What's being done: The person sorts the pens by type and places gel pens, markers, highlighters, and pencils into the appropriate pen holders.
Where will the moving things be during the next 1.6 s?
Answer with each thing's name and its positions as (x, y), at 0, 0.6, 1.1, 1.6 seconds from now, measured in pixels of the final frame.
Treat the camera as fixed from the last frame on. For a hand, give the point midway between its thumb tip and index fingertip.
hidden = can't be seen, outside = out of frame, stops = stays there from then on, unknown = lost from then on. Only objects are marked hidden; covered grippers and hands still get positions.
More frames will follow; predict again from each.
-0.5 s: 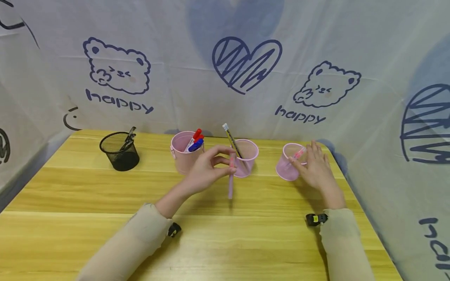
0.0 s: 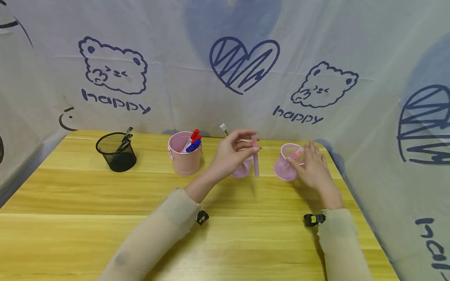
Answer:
pink-purple highlighter pen: (255, 157) (276, 139) (284, 145) hidden
left hand: (254, 141) (270, 123) (280, 132) (284, 141)

